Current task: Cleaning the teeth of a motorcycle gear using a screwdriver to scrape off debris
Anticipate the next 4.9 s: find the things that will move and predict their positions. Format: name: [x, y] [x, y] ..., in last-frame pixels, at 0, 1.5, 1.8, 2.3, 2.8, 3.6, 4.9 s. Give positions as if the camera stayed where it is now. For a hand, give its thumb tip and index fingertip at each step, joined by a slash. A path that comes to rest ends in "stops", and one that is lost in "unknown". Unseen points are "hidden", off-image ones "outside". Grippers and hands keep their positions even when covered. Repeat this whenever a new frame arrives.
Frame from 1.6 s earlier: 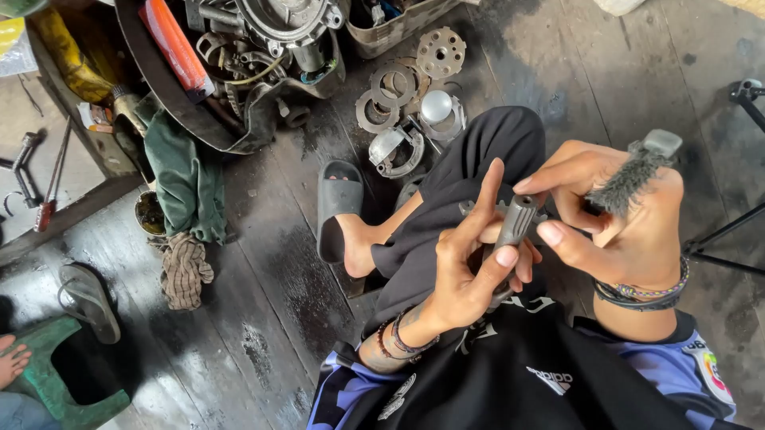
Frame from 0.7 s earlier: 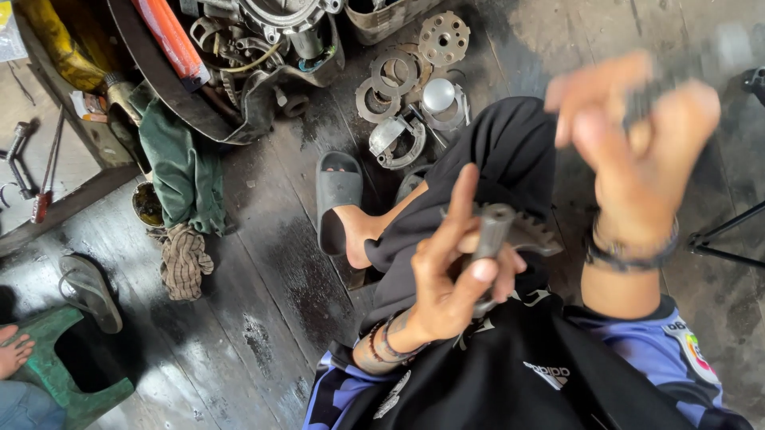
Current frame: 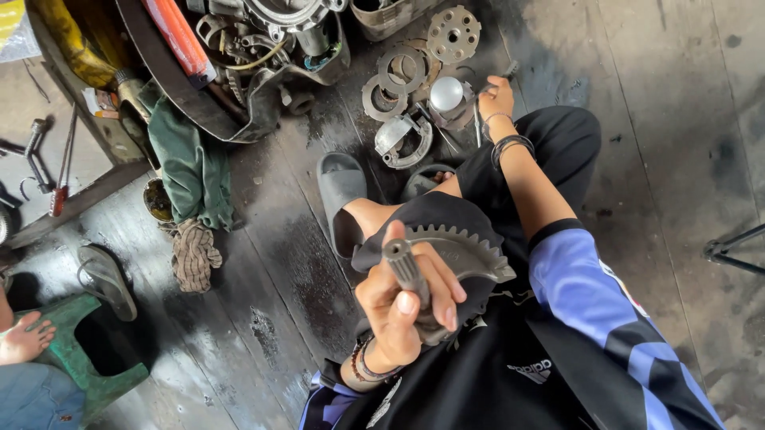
toothed sector gear with splined shaft: [445, 263] [505, 236] [502, 219] [503, 219] [495, 217] stops
blue-handled screwdriver: [504, 76] [585, 99] [709, 289] [644, 313] [642, 326] [639, 335] [657, 337]
left hand: [407, 293]/[395, 218] [498, 240]/[529, 168] [517, 240]/[553, 202] [531, 255]/[563, 211] [527, 251]/[553, 212] [526, 255]/[550, 220] [522, 253]/[546, 212]
right hand: [485, 97]/[489, 78] [561, 150]/[556, 137] [612, 286]/[631, 270] [557, 267]/[591, 266] [559, 261]/[592, 266] [553, 261]/[591, 273] [567, 250]/[607, 260]

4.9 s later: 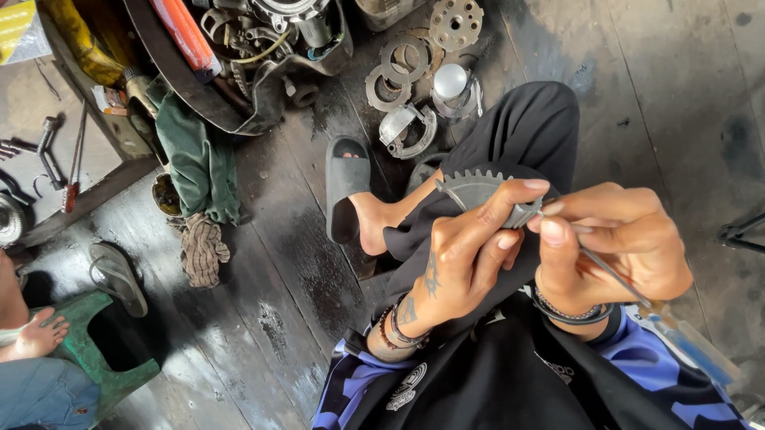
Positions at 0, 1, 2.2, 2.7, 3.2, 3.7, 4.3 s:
toothed sector gear with splined shaft: [484, 197] [497, 200] [489, 198] [453, 197] [418, 211] [485, 219] [442, 101]
blue-handled screwdriver: [643, 301] [665, 256] [642, 265] [703, 201] [661, 244] [672, 232] [565, 98]
left hand: [511, 227]/[533, 185] [501, 227]/[515, 165] [499, 222]/[507, 160] [465, 214]/[436, 154] [430, 228]/[390, 181] [519, 289]/[495, 235] outside
right hand: [554, 221]/[593, 229] [564, 215]/[594, 222] [531, 217]/[572, 217] [714, 136]/[672, 127] [582, 175]/[554, 161] [523, 207]/[538, 233] [470, 80]/[493, 106]

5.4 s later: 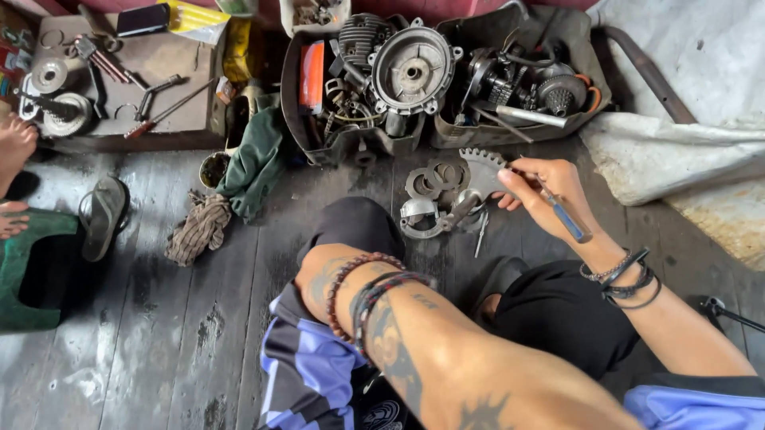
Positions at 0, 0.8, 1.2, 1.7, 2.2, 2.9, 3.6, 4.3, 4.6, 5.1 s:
toothed sector gear with splined shaft: [478, 182] [526, 231] [514, 230] [493, 243] [495, 244] [471, 220] [507, 208] [513, 322] [511, 309] [508, 292]
blue-handled screwdriver: [550, 198] [643, 265] [650, 290] [699, 355] [691, 289] [656, 271] [693, 197] [597, 165] [731, 226] [673, 292]
right hand: [502, 173]/[498, 183] [564, 214]/[550, 214] [611, 213]/[594, 163] [649, 277]/[651, 280] [594, 273]/[583, 267] [560, 244]/[541, 237] [646, 191]/[582, 174] [563, 199]/[502, 240] [675, 227]/[608, 235] [608, 276]/[620, 264]

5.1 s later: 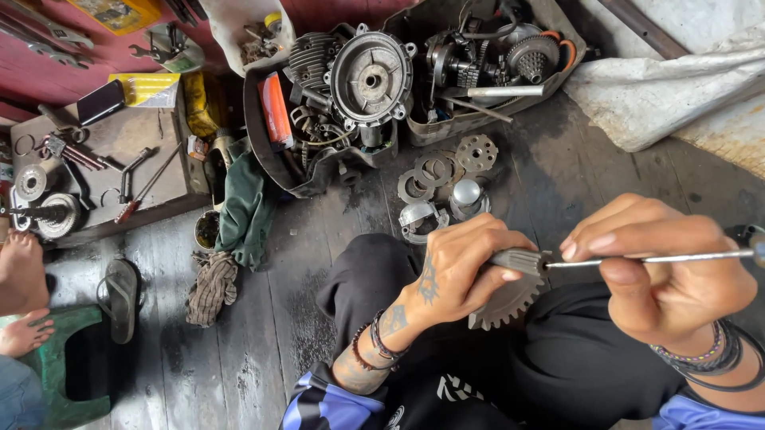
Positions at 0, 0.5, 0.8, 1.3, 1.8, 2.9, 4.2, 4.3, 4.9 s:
toothed sector gear with splined shaft: [508, 289] [501, 295] [502, 300] [495, 297] [493, 293] [490, 307] stops
blue-handled screwdriver: [681, 258] [662, 231] [614, 172] [679, 277] [663, 243] [664, 249] [629, 369] [628, 369] [637, 314]
left hand: [525, 268]/[527, 248] [533, 278]/[525, 258] [538, 287]/[525, 264] [528, 287]/[516, 263] [530, 283]/[518, 256] [532, 299]/[523, 272] [534, 304]/[538, 268] stops
right hand: [608, 253]/[618, 238] [563, 253]/[564, 270] [563, 235]/[560, 275] [583, 278]/[560, 279] [561, 257]/[603, 227] [650, 246]/[634, 266] [671, 380]/[597, 347] [666, 380]/[592, 347] [692, 309]/[655, 294]

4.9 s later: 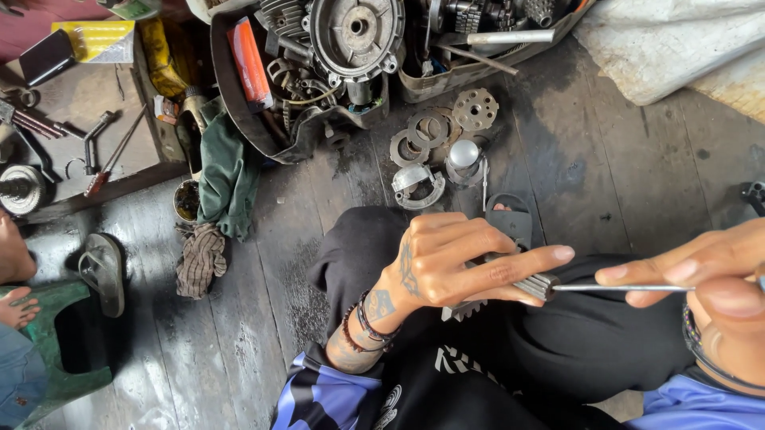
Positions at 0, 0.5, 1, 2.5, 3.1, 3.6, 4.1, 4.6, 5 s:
toothed sector gear with splined shaft: [502, 291] [505, 303] [505, 297] [511, 297] [516, 308] [515, 298] [505, 287] [441, 253] [445, 253]
blue-handled screwdriver: [663, 288] [663, 296] [649, 351] [666, 316] [665, 206] [671, 304] [672, 188] [563, 47] [510, 59]
left hand: [549, 286]/[558, 249] [552, 304]/[558, 263] [555, 288]/[559, 252] [558, 289]/[566, 256] [564, 304]/[575, 273] [559, 294]/[567, 258] [547, 289]/[557, 246] [450, 236]/[439, 193] [463, 255]/[452, 206]
right hand: [730, 285]/[688, 267] [760, 291]/[723, 278] [708, 383]/[683, 355] [736, 348]/[737, 330] [663, 207]/[645, 228] [739, 284]/[702, 275] [675, 181]/[750, 43] [564, 48]/[618, 14] [508, 54]/[525, 55]

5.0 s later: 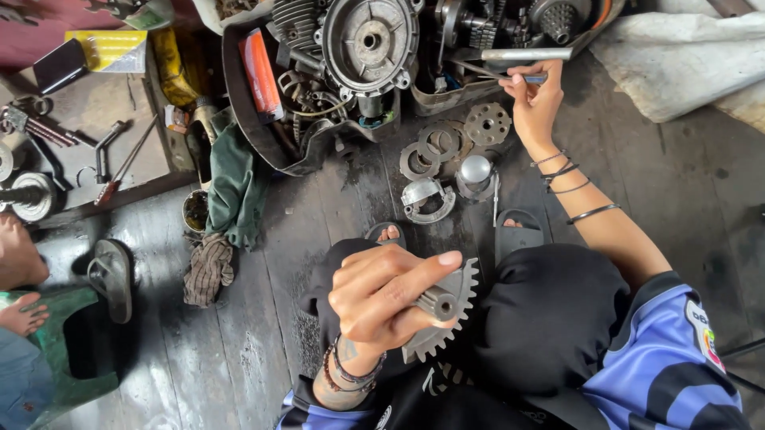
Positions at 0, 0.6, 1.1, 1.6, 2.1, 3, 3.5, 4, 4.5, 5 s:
toothed sector gear with splined shaft: [442, 308] [446, 313] [449, 315] [452, 322] [458, 338] [482, 351] [475, 346] [470, 348] [481, 359] [491, 356]
blue-handled screwdriver: [516, 78] [506, 85] [517, 84] [525, 99] [694, 39] [685, 356] [677, 350] [659, 376] [682, 388] [606, 413]
left hand: [461, 312]/[450, 258] [467, 320]/[461, 263] [477, 320]/[468, 264] [480, 323]/[477, 259] [491, 319]/[481, 271] [528, 340]/[527, 294] [521, 324]/[525, 279] [501, 324]/[497, 270] [531, 344]/[539, 296] [533, 332]/[537, 286]
right hand: [514, 73]/[532, 74] [495, 79]/[511, 79] [511, 69]/[528, 79] [531, 78]/[543, 83] [703, 32]/[695, 11] [740, 400]/outside [738, 394]/[710, 377] [660, 414]/[663, 393] [651, 380]/[667, 380] [587, 404]/outside

